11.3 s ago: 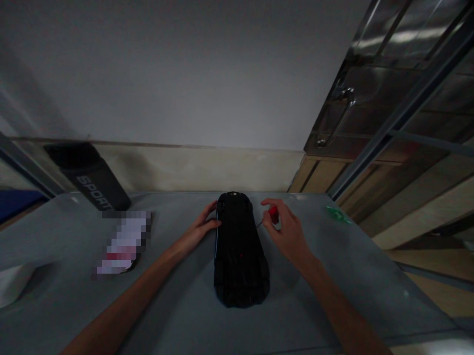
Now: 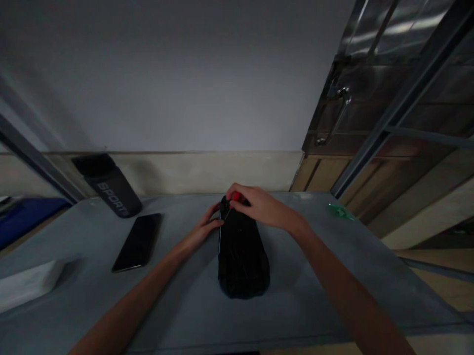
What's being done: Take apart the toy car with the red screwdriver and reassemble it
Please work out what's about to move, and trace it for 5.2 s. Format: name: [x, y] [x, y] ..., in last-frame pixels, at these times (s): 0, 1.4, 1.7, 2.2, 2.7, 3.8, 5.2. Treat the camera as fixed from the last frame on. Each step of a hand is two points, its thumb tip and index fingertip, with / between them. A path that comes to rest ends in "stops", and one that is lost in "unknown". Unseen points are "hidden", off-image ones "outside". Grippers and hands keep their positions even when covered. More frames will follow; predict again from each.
red-handled screwdriver: [236, 197] [262, 213] [262, 214] [263, 214] [263, 214] hidden [263, 221]
left hand: [222, 221]/[223, 203] [218, 225]/[224, 213] [217, 225]/[224, 213] [201, 213]/[203, 203] [188, 212]/[176, 199] [224, 220]/[227, 207] [226, 220]/[226, 205]
right hand: [233, 203]/[230, 202] [262, 211]/[256, 212] [262, 212]/[256, 212] [261, 212]/[257, 212] [262, 211]/[257, 212] [243, 192]/[239, 194] [214, 235]/[206, 210]

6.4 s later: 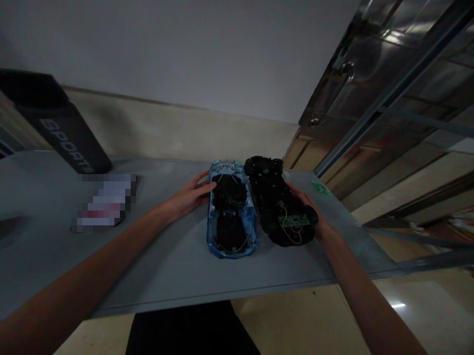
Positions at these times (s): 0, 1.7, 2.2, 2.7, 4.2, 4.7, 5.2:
black toy car chassis: [279, 202] hidden hidden [265, 204] hidden [265, 204] [264, 204]
left hand: [217, 184]/[214, 172] [221, 187]/[225, 185] [228, 214]/[228, 216] [228, 211]/[228, 215] [228, 211]/[227, 214] [226, 216]/[226, 217] [225, 219]/[230, 219]

